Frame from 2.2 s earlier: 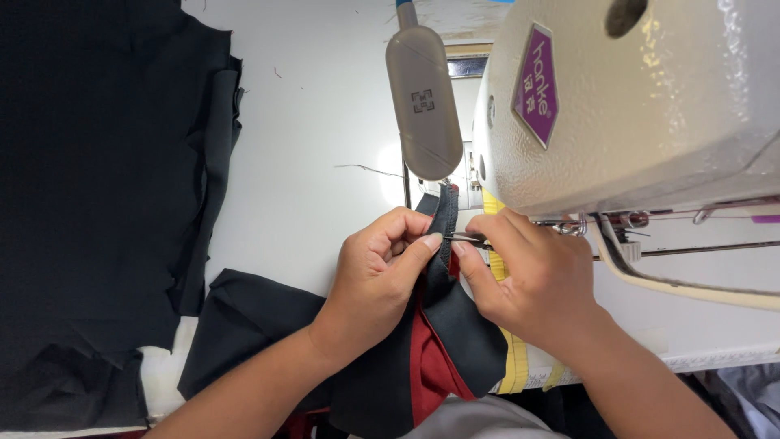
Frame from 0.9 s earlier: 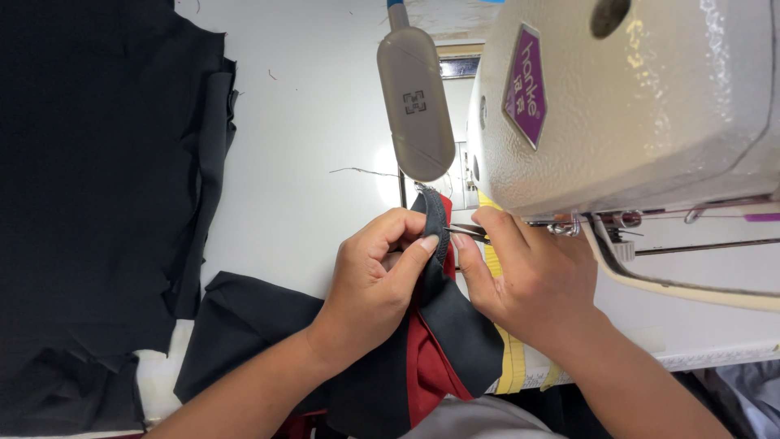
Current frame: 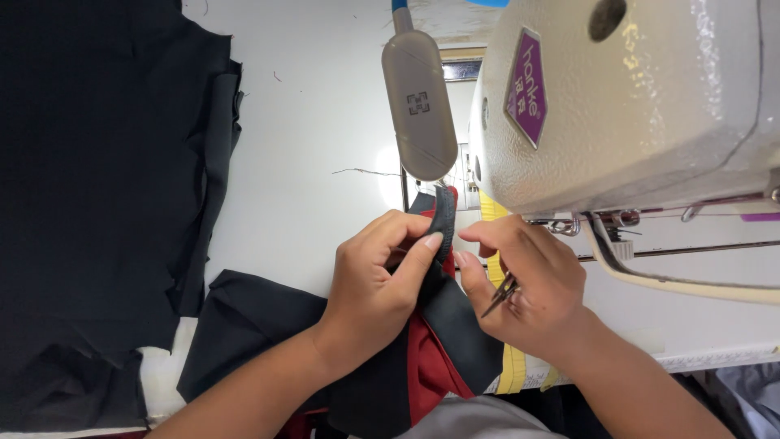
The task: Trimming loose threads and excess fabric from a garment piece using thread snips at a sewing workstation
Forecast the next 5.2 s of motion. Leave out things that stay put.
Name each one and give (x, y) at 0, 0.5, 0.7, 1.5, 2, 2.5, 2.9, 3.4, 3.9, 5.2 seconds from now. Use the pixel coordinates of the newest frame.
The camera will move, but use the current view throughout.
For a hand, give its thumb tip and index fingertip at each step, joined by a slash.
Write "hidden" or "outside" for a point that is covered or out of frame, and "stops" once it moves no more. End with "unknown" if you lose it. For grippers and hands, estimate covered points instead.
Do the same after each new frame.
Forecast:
black and red garment piece: (411, 329) (411, 328) (412, 329) (410, 331) (408, 333) (406, 329) (406, 330) (406, 332) (405, 346) (400, 338)
metal thread snips: (502, 294) (499, 307) (507, 298) (493, 293) (463, 332) (499, 294) (501, 285) (495, 275) (483, 275) (463, 238)
left hand: (432, 238)/(440, 246) (435, 234)/(431, 253) (438, 236)/(436, 255) (441, 235)/(454, 249) (436, 230)/(445, 238) (419, 228)/(422, 204) (421, 228)/(418, 220) (421, 233)/(437, 201) (429, 241)/(449, 209) (417, 238)/(433, 201)
right hand: (469, 249)/(463, 235) (482, 253)/(471, 262) (479, 246)/(471, 240) (465, 236)/(459, 236) (451, 274)/(446, 270) (472, 247)/(465, 248) (486, 233)/(476, 242) (456, 234)/(448, 236) (473, 233)/(461, 243) (456, 244)/(457, 235)

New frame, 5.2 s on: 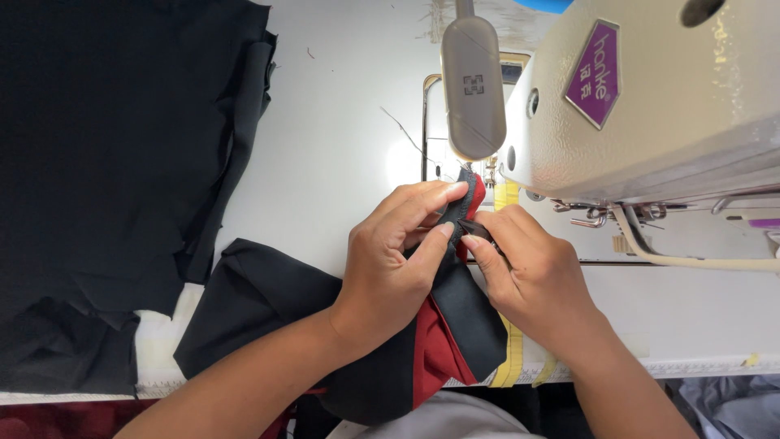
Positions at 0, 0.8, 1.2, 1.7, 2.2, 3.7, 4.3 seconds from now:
metal thread snips: (480, 233) (487, 238) (507, 228) (509, 257) (522, 253) (495, 224) (521, 248)
left hand: (442, 226)/(463, 191) (444, 228)/(466, 193) (444, 227)/(466, 189) (459, 234)/(483, 201) (439, 238)/(463, 180) (442, 232)/(450, 173) (445, 228)/(451, 172)
right hand: (474, 237)/(474, 230) (474, 239)/(471, 235) (493, 226)/(481, 224) (499, 232)/(493, 238) (476, 235)/(480, 248) (499, 231)/(488, 224) (484, 235)/(487, 245)

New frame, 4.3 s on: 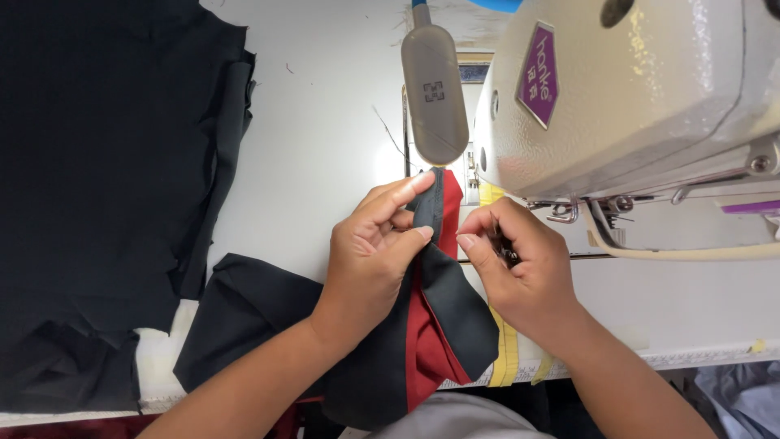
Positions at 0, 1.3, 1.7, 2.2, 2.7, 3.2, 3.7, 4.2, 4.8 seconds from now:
metal thread snips: (503, 248) (491, 250) (463, 235) (501, 233) (508, 255) (503, 260) (503, 258) (528, 237) (496, 258)
left hand: (427, 231)/(430, 176) (431, 229)/(426, 170) (431, 233)/(426, 172) (441, 243)/(442, 182) (432, 226)/(430, 198) (439, 233)/(438, 196) (441, 235)/(439, 195) (434, 229)/(436, 193) (450, 240)/(447, 191)
right hand: (466, 236)/(470, 246) (462, 250)/(467, 230) (463, 242)/(456, 236) (465, 230)/(470, 241) (469, 234)/(469, 241) (464, 234)/(458, 242) (473, 239)/(472, 255) (486, 238)/(484, 260) (454, 237)/(472, 237)

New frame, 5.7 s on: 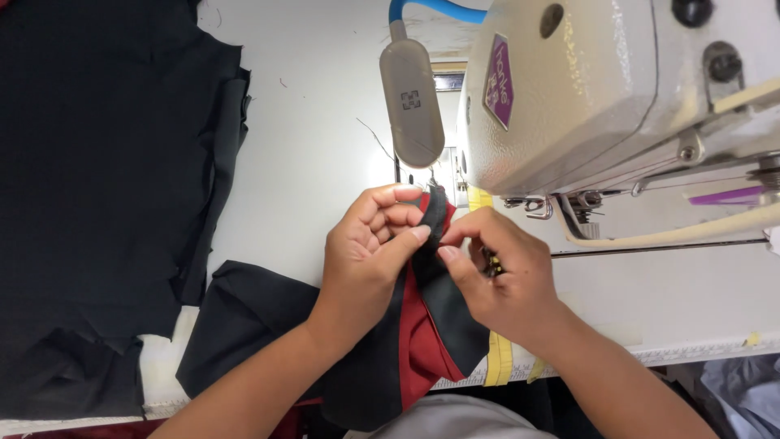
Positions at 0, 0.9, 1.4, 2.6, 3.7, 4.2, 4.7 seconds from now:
metal thread snips: (491, 261) (457, 238) (460, 235) (485, 233) (494, 260) (499, 253) (508, 251)
left hand: (423, 230)/(420, 196) (416, 227)/(414, 200) (417, 229)/(417, 203) (434, 239)/(427, 212) (427, 243)/(411, 204) (435, 239)/(422, 205) (427, 231)/(415, 204)
right hand: (448, 246)/(449, 248) (449, 239)/(459, 243) (452, 236)/(462, 241) (453, 233)/(455, 241) (456, 240)/(452, 249) (465, 240)/(463, 258) (468, 242)/(464, 257)

